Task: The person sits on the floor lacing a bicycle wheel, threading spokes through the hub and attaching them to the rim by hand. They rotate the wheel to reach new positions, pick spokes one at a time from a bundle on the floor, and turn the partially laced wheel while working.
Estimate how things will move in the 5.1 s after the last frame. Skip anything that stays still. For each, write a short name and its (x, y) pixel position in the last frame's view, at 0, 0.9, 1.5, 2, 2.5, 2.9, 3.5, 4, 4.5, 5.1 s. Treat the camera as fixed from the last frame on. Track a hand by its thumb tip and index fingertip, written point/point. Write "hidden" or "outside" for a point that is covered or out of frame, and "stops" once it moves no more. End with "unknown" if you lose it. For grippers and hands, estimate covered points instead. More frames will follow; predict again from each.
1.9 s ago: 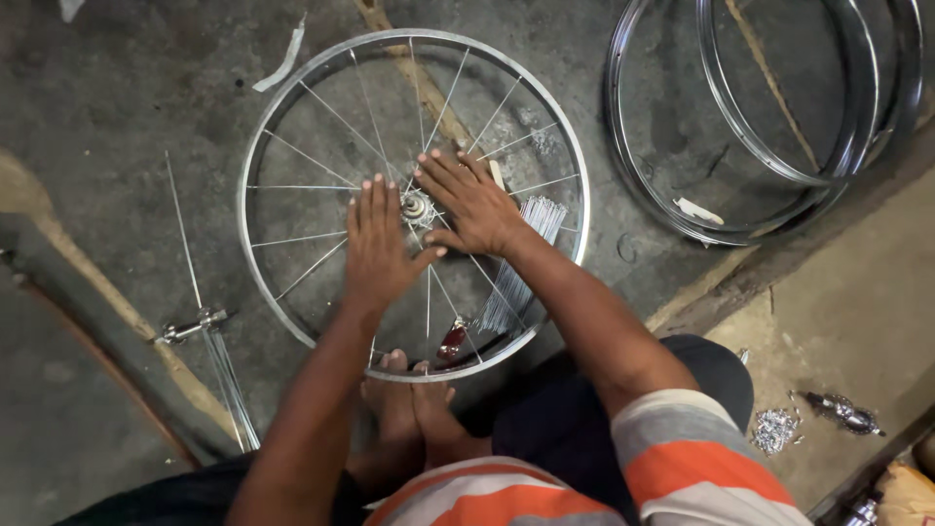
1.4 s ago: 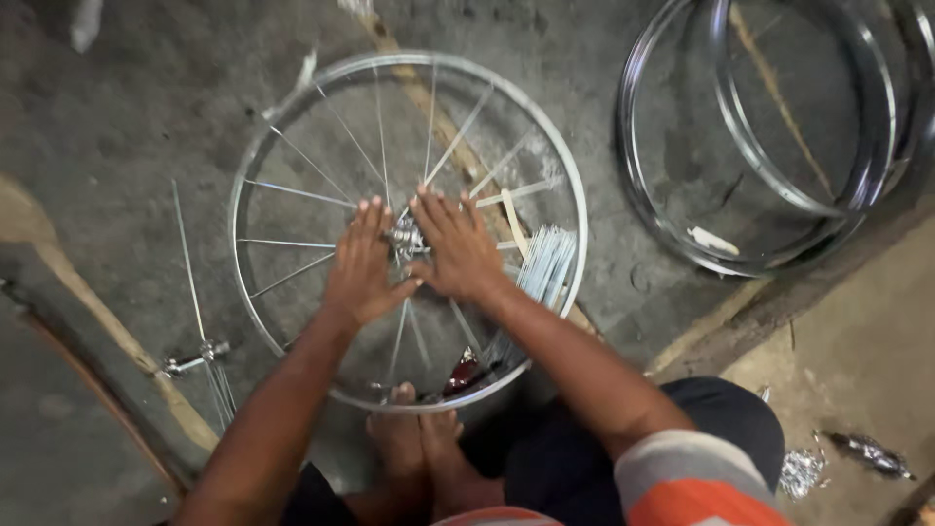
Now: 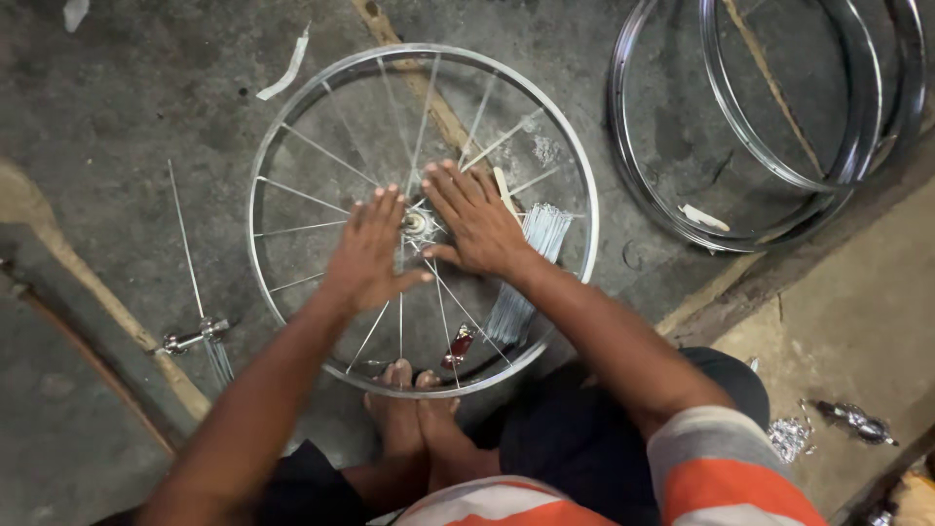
partly laced bicycle wheel: (421, 222) (419, 227) (471, 258) (320, 475) outside (197, 454) (212, 434) (214, 448) (210, 447) (218, 447)
left hand: (430, 278)/(395, 195) (448, 235)/(407, 185) (390, 206)/(381, 173) (216, 383)/(263, 341) outside outside (433, 477)/(420, 437) (439, 474)/(429, 447) (433, 469)/(426, 455) (413, 472)/(410, 473)
right hand: (419, 257)/(425, 179) (452, 218)/(479, 164) (699, 293)/(683, 234) outside (455, 247)/(450, 228) (357, 267)/(325, 256) (544, 264)/(550, 261) (561, 272)/(569, 268) (547, 264)/(554, 273) (501, 299)/(501, 281)

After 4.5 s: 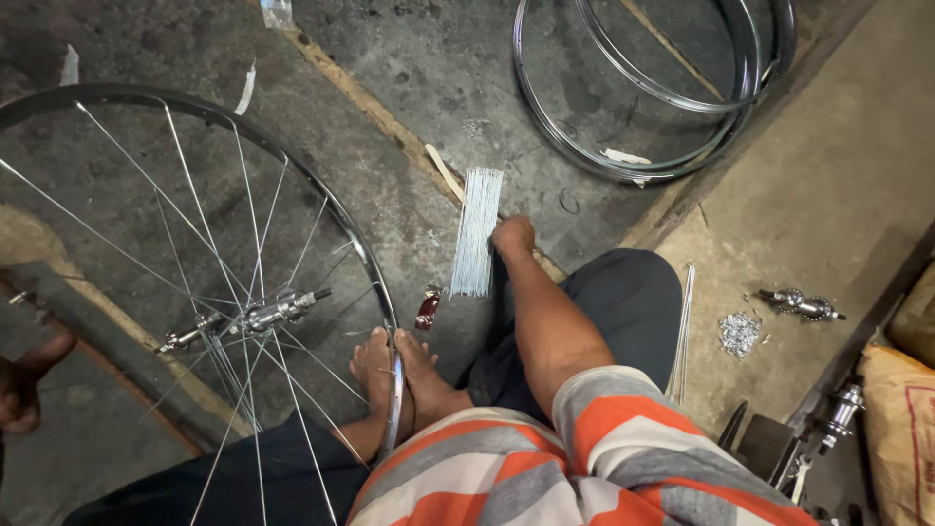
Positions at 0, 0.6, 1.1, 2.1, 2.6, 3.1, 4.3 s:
partly laced bicycle wheel: (205, 324) (210, 321) (202, 326) (197, 338) (214, 330) (205, 306) (196, 330)
shiny red wrapper: (428, 307) (428, 307) (430, 307) (284, 136) (199, 36) stops
cream paper strip: (444, 171) (444, 171) (444, 171) (425, 145) outside stops
left hand: (383, 345)/(379, 340) (365, 344)/(367, 352) (19, 385)/(33, 406) (21, 406)/(21, 435) (48, 387)/(46, 405) (60, 341)/(63, 346) (46, 325)/(11, 251)
right hand: (492, 217)/(502, 226) (456, 251)/(455, 238) (455, 297)/(452, 280) (431, 163)/(438, 150) (444, 125)/(455, 96) (488, 226)/(492, 222) (400, 229)/(408, 222)

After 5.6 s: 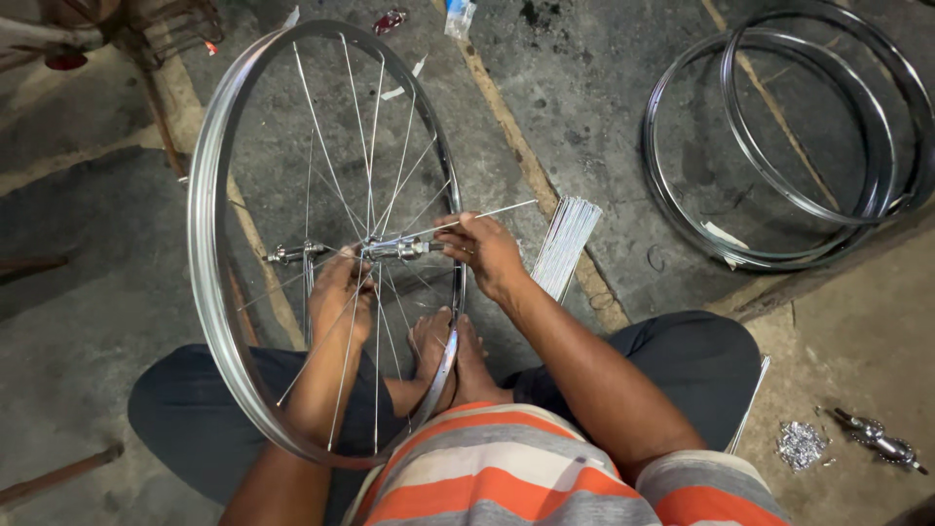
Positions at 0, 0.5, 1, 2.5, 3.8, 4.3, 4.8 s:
partly laced bicycle wheel: (329, 245) (328, 246) (340, 245) (342, 216) (339, 231) (382, 243) (393, 242)
steel spoke: (453, 224) (302, 267) (299, 259) hidden hidden (375, 262) (375, 262)
steel spoke: hidden hidden hidden hidden (589, 249) (385, 126) (365, 106)
left hand: (344, 257)/(350, 254) (279, 269)/(287, 264) (171, 270)/(228, 216) (320, 241)/(312, 197) (335, 174)/(322, 113) (428, 147)/(412, 62) (218, 133)/(266, 131)
right hand: (465, 215)/(448, 221) (414, 256)/(407, 230) (418, 249)/(409, 233) (479, 229)/(480, 241) (580, 249)/(585, 251) (433, 160)/(426, 131) (489, 219)/(486, 215)

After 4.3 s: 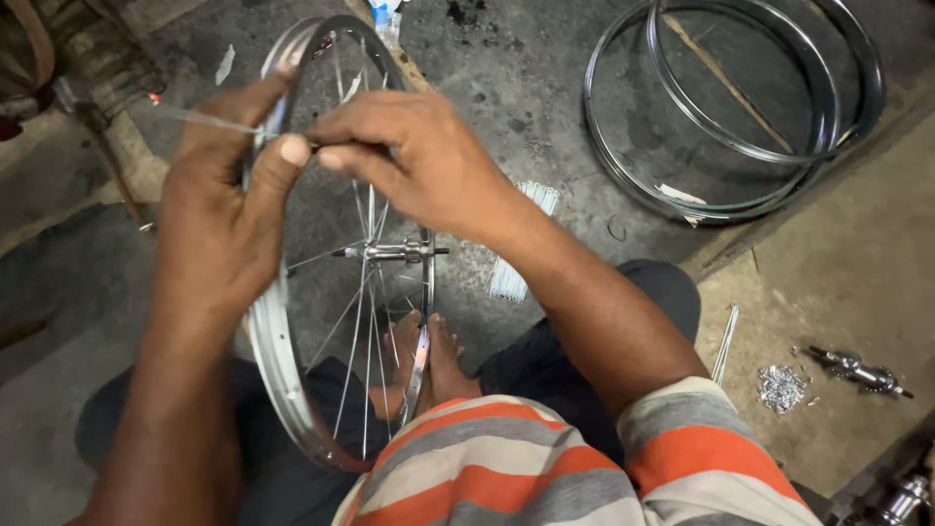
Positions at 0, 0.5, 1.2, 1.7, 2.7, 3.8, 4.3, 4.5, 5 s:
partly laced bicycle wheel: (339, 245) (350, 244) (283, 249) (239, 271) (242, 275) (243, 276) (235, 283) stops
steel spoke: (270, 133) (259, 121) (259, 294) (288, 301) (254, 308) stops
left hand: (305, 144)/(281, 77) (129, 159)/(176, 153) (240, 300)/(259, 291) (257, 311)/(261, 306) (238, 314)/(241, 313) (242, 311)/(245, 311) (236, 322)/(241, 322) (234, 323)/(240, 323) (242, 316)/(244, 317)
right hand: (322, 155)/(314, 132) (436, 208)/(435, 205) (390, 241)/(386, 236) (358, 253)/(345, 250) (334, 259)/(333, 253) (330, 260)/(328, 257) (322, 262)/(326, 263) stops

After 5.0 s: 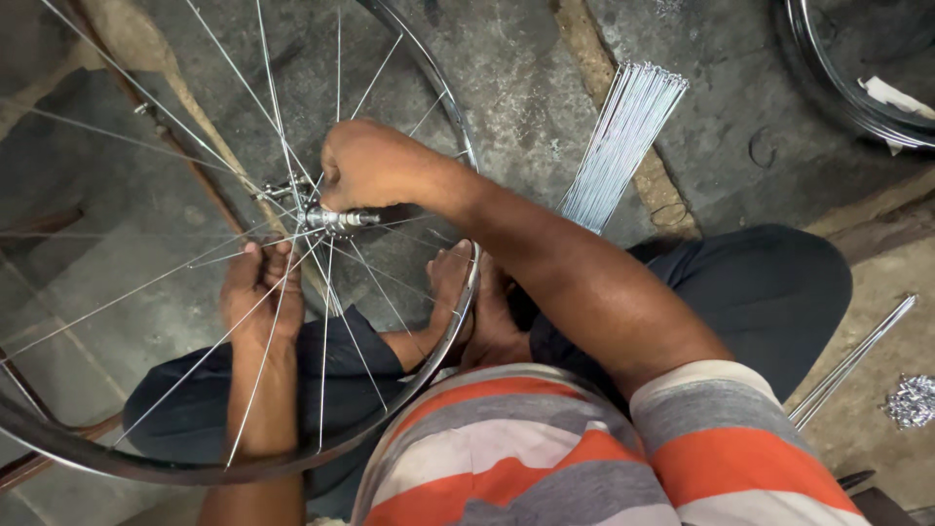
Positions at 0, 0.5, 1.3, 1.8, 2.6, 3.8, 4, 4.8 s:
partly laced bicycle wheel: (237, 219) (236, 213) (213, 212) (230, 215) (248, 205) (195, 250) (216, 214) (253, 227)
steel spoke: hidden hidden hidden (197, 243) (197, 243) (150, 271) (147, 246) (154, 176)
steel spoke: (263, 244) (259, 239) (291, 230) (335, 236) (487, 199) hidden hidden hidden
left hand: (252, 248)/(255, 249) (255, 237)/(254, 236) (303, 221)/(306, 219) (329, 214)/(335, 205) (328, 238)/(332, 206) (74, 304)/(55, 301) (24, 272)/(20, 275) outside
right hand: (335, 201)/(342, 183) (339, 200)/(349, 178) (358, 236)/(353, 220) (445, 232)/(437, 217) (656, 216)/(638, 191) (354, 141)/(352, 129) (356, 169)/(350, 158) (363, 227)/(350, 228)

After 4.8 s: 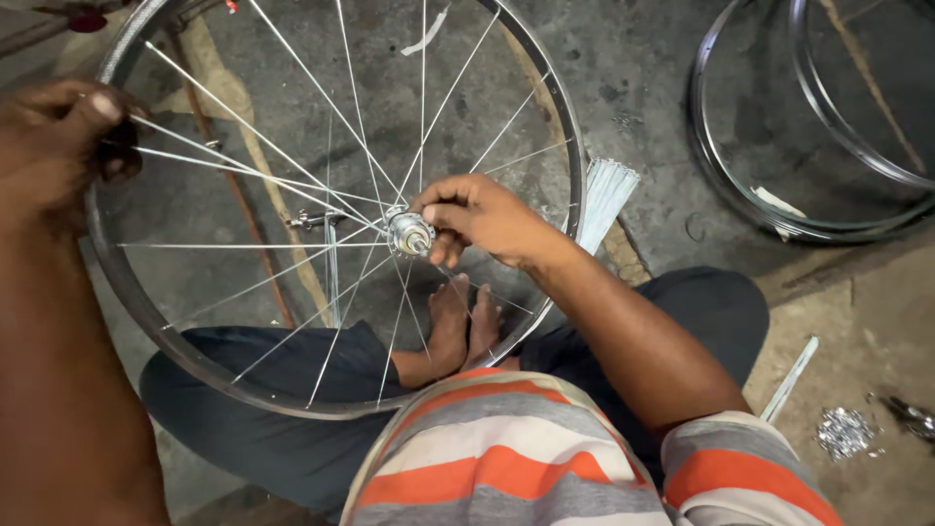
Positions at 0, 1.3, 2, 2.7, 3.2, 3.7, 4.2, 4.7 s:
partly laced bicycle wheel: (339, 205) (342, 192) (405, 198) (393, 200) (379, 198) stops
steel spoke: (256, 168) (288, 149) (352, 134) (414, 120) (378, 109) stops
left hand: (113, 99)/(126, 120) (198, 86)/(192, 99) (383, 175)/(354, 162) (417, 56)/(387, 62) (307, 11)/(348, 43) (304, 19)/(347, 31) (309, 11)/(352, 22) (302, 3)/(347, 21)
right hand: (426, 212)/(412, 216) (450, 190)/(456, 210) (485, 167)/(508, 134) (437, 178)/(421, 176) (418, 158)/(418, 158) (414, 151)/(417, 143) stops

